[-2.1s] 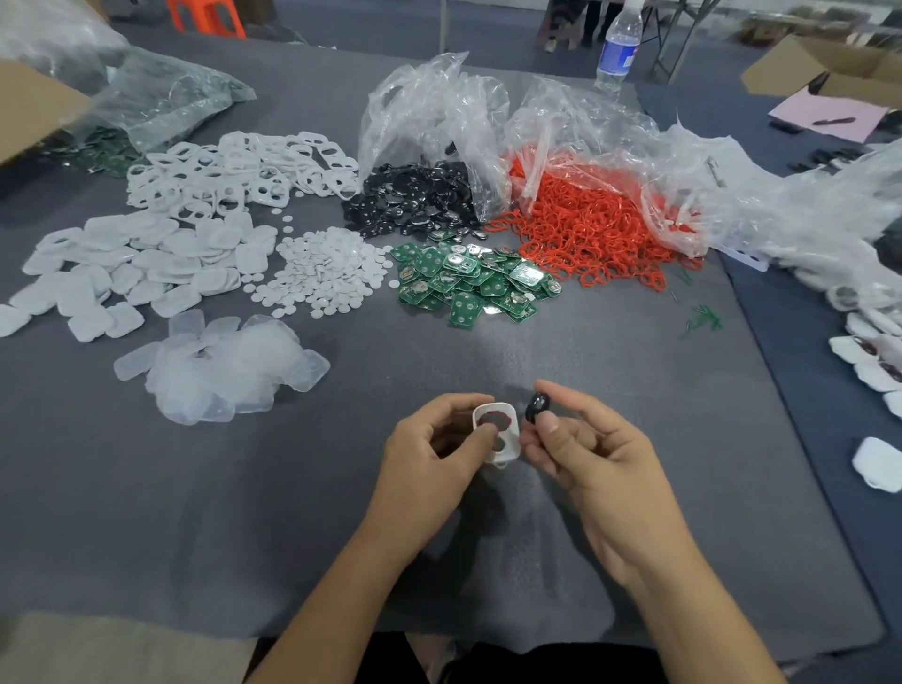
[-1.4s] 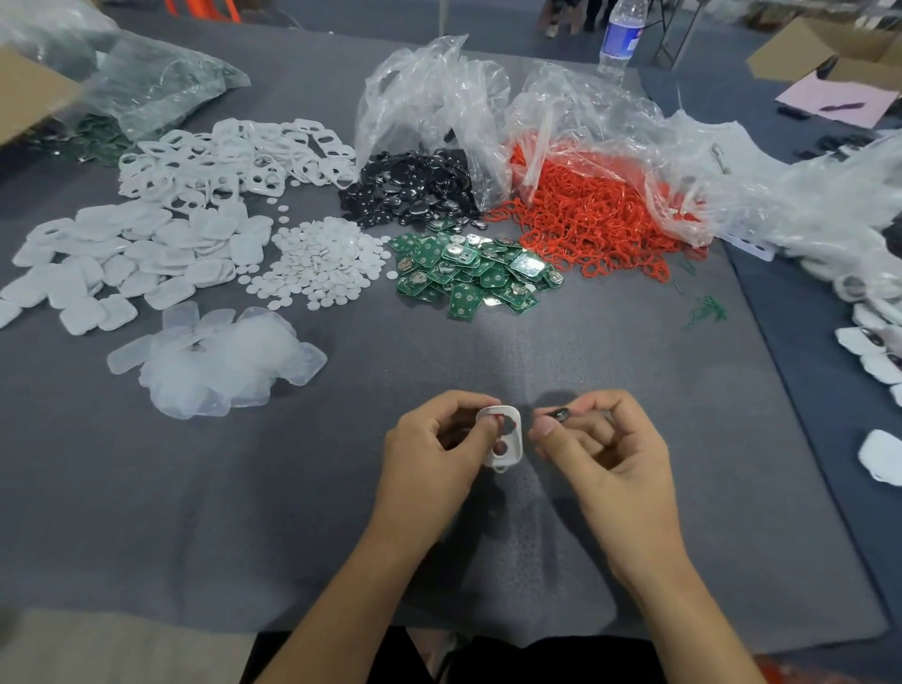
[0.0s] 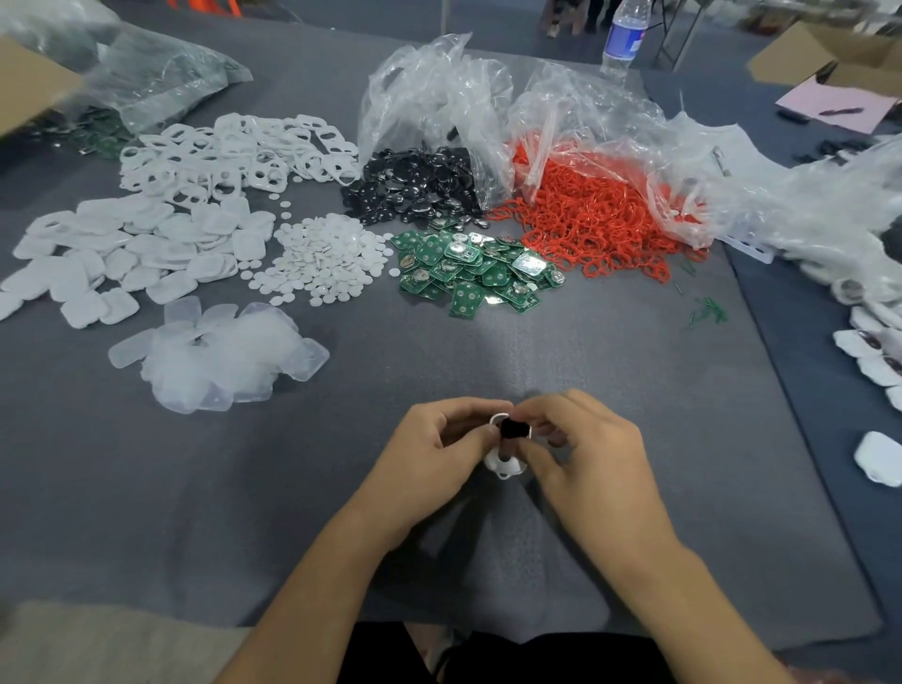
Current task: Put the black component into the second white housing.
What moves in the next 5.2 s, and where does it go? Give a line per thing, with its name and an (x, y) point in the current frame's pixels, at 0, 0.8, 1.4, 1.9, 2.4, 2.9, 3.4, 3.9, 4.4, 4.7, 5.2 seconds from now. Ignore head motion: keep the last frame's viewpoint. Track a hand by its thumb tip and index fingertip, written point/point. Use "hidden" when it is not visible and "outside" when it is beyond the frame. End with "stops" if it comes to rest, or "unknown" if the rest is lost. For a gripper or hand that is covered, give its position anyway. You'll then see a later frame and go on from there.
white plastic housing: (507, 447) (503, 437) (503, 436) (498, 432) (499, 436) (501, 438) (500, 439) (499, 434) (495, 427) stops
black oval component: (514, 429) (501, 421) (503, 419) (495, 414) (499, 419) (503, 418) (499, 417) (497, 416) (493, 408) (486, 410) (488, 414)
left hand: (492, 428)/(514, 410) (488, 424)/(505, 402) (492, 426)/(509, 396) (486, 423)/(505, 396) (484, 427)/(503, 406) (489, 421)/(506, 404) (492, 423)/(503, 400) (490, 425)/(501, 395) (484, 420)/(494, 391) (478, 416)/(489, 392) (482, 423)/(491, 401)
right hand: (519, 448)/(509, 418) (508, 434)/(496, 420) (509, 431)/(504, 410) (499, 425)/(507, 414) (501, 430)/(528, 418) (502, 430)/(497, 413) (500, 421)/(496, 409) (498, 423)/(493, 405) (496, 416)/(500, 395) (490, 418)/(490, 398) (492, 420)/(489, 404)

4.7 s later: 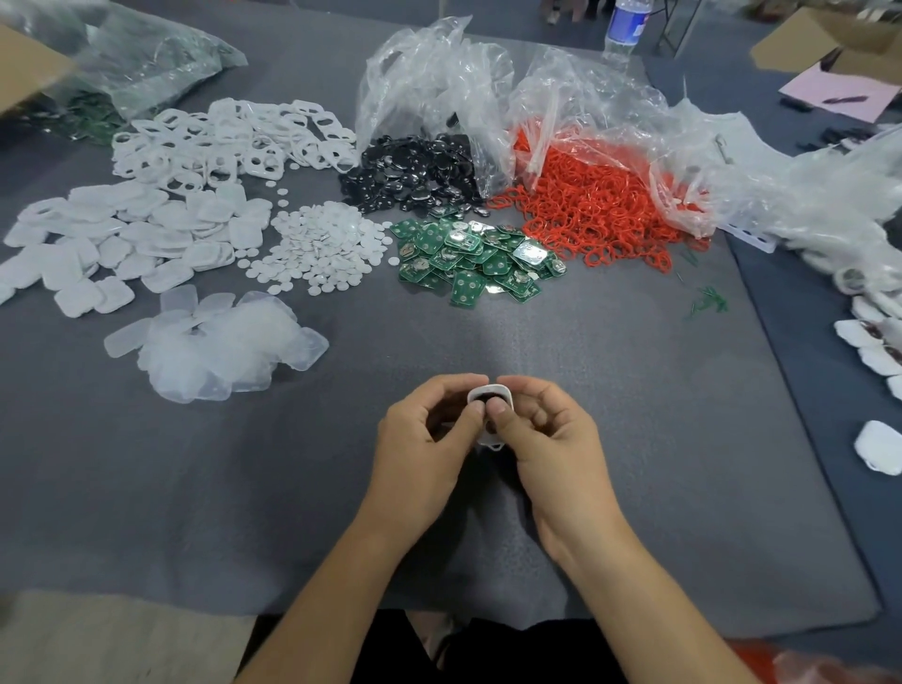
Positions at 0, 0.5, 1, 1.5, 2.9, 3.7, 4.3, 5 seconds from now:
white plastic housing: (489, 416) (493, 422) (494, 421) (493, 423) (496, 416) (491, 414) (495, 418) (499, 434)
black oval component: (488, 399) (490, 403) (493, 404) (492, 406) (494, 401) (544, 403) stops
left hand: (479, 406)/(490, 381) (483, 413)/(493, 390) (488, 417)/(495, 388) (489, 419)/(501, 391) (484, 414)/(491, 382) (488, 414)/(490, 389) (491, 400)/(490, 392) (497, 414)/(502, 406)
right hand: (491, 408)/(491, 387) (493, 409)/(491, 394) (499, 410)/(498, 395) (499, 413)/(498, 398) (506, 404)/(511, 393) (544, 410)/(537, 389) (543, 412)/(537, 392) (540, 413)/(540, 405)

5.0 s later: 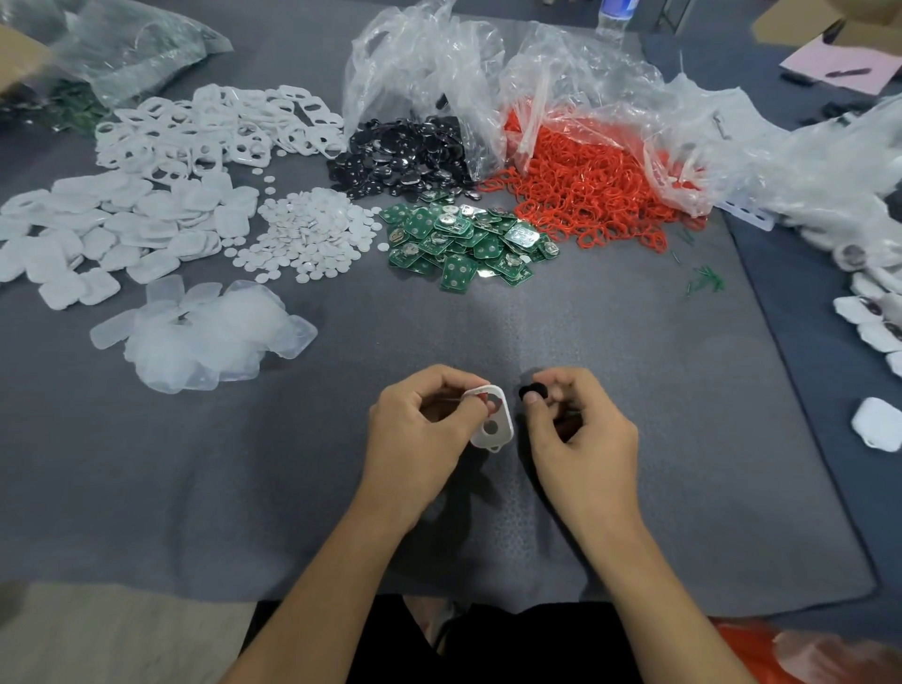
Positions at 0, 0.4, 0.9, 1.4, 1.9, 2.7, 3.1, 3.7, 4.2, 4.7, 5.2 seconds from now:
white plastic housing: (489, 417) (489, 418) (489, 407) (496, 403) (489, 393) (488, 411) (487, 412) (484, 405) (488, 398) stops
black oval component: (533, 391) (531, 395) (544, 398) (540, 386) (554, 388) (489, 395) (482, 394) (480, 387) (489, 385) stops
left hand: (487, 398)/(491, 389) (484, 398)/(492, 390) (488, 396)/(485, 366) (509, 439)/(488, 362) (518, 421)/(481, 364) (515, 463)/(476, 384) (516, 453)/(480, 387) (510, 435)/(478, 383) (501, 431)/(481, 372) (502, 427)/(481, 371) (503, 435)/(483, 373)
right hand: (531, 396)/(530, 387) (529, 399)/(527, 384) (548, 407)/(544, 383) (541, 401)/(532, 381) (552, 402)/(546, 372) (503, 404)/(488, 382) (495, 400)/(483, 390) (484, 402)/(485, 390) (488, 399)/(491, 377) (485, 404)/(484, 372) (479, 405)/(491, 380)

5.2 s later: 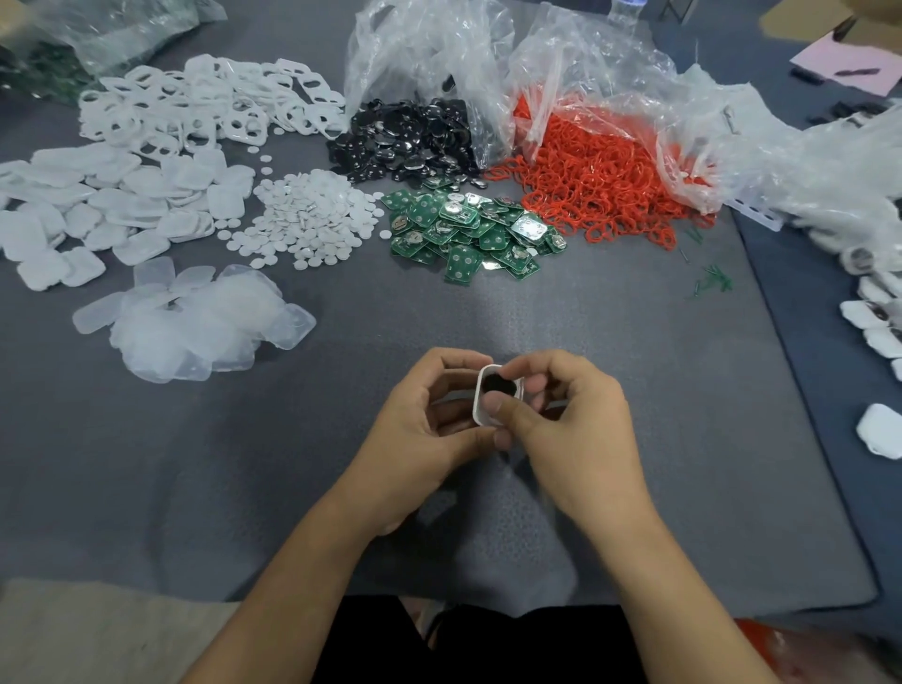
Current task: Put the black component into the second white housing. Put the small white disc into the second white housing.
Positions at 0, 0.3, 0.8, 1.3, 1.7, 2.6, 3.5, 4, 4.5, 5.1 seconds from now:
white plastic housing: (495, 396) (494, 395) (491, 394) (494, 416) (495, 412) (485, 381) stops
small white disc: hidden hidden hidden hidden hidden hidden (333, 235) (454, 341) (485, 403) (484, 402)
left hand: (510, 435)/(491, 370) (508, 436)/(492, 369) (501, 429)/(488, 372) (481, 394)/(483, 387) (487, 399)/(487, 383) (470, 361)/(463, 339) (323, 247)/(333, 224) (444, 354)/(453, 331) (476, 407)/(482, 387) (478, 412)/(473, 386)
right hand: (485, 404)/(500, 378) (488, 397)/(498, 371) (488, 390)/(493, 374) (493, 407)/(501, 376) (502, 398)/(493, 382) (487, 367)/(487, 346) (344, 241)/(332, 240) (454, 352)/(454, 341) (489, 421)/(488, 412) (490, 423)/(482, 401)

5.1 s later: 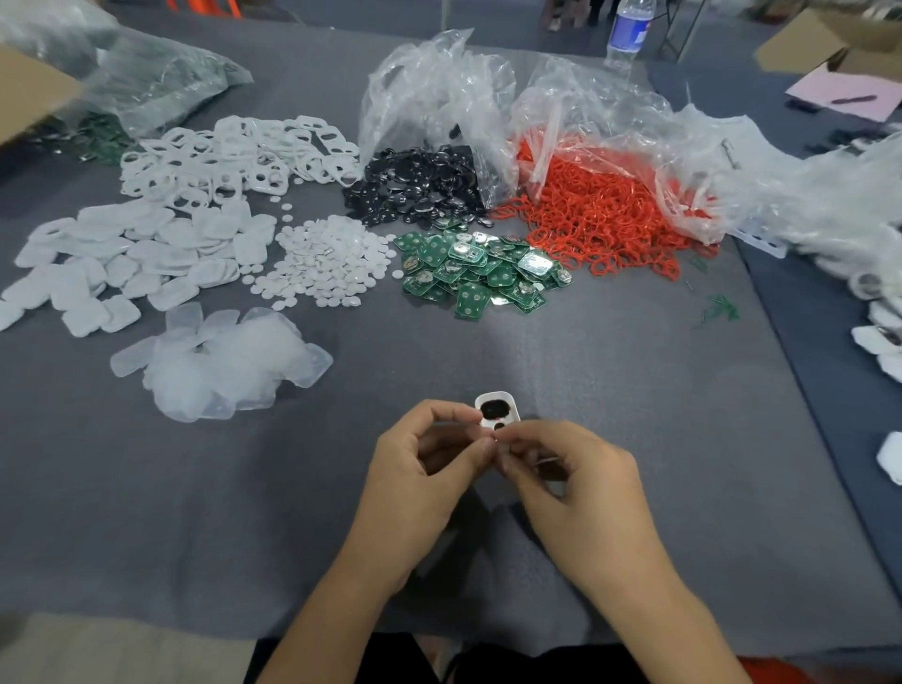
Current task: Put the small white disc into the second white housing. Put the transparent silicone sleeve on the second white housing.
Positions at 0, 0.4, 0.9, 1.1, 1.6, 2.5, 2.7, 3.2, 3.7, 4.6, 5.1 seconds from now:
small white disc: (495, 437) (509, 423) (501, 428) (502, 428) hidden hidden hidden hidden hidden hidden hidden
transparent silicone sleeve: hidden hidden hidden hidden hidden hidden hidden (296, 372) (345, 357) (514, 461) (508, 419)
left hand: (489, 448)/(483, 421) (519, 457)/(490, 362) (512, 451)/(485, 365) (513, 452)/(486, 366) (515, 455)/(491, 377) (513, 453)/(490, 375) (490, 445)/(469, 367) (280, 400)/(283, 368) (334, 365)/(311, 339) (502, 465)/(499, 465) (517, 462)/(472, 370)
right hand: (501, 458)/(493, 436) (511, 432)/(504, 412) (500, 436)/(496, 420) (500, 434)/(496, 421) (493, 438)/(520, 417) (514, 425)/(509, 423) (500, 400)/(491, 400) (308, 377)/(298, 348) (365, 359)/(360, 352) (515, 479)/(507, 457) (530, 409)/(526, 416)

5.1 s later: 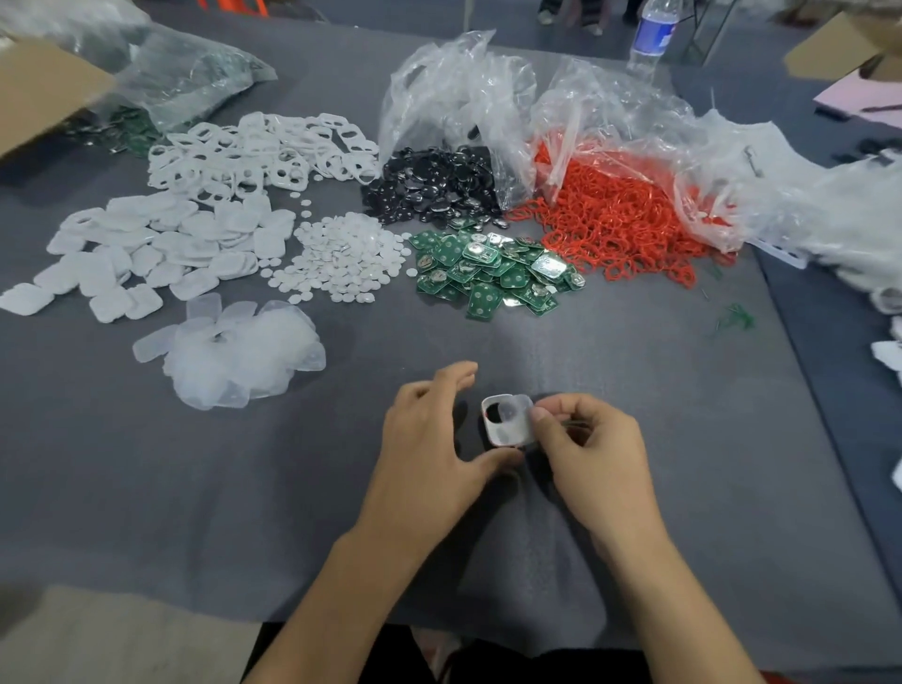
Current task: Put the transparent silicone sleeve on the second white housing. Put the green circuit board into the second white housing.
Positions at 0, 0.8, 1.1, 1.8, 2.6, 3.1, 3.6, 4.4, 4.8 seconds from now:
green circuit board: (482, 302) (482, 302) (482, 302) (482, 302) (482, 302) (482, 302) (482, 302) (485, 289) (513, 348)
left hand: (522, 462)/(482, 370) (520, 440)/(489, 373) (516, 445)/(489, 374) (521, 451)/(494, 429) (518, 443)/(495, 421) (518, 446)/(487, 424) (489, 378)/(485, 354) (461, 301)/(474, 279) (505, 366)/(499, 349)
right hand: (537, 411)/(534, 418) (516, 414)/(516, 422) (512, 418)/(514, 413) (524, 429)/(510, 422) (531, 436)/(514, 418) (532, 442)/(516, 417) (529, 360)/(520, 342) (492, 313)/(495, 277) (518, 367)/(521, 348)

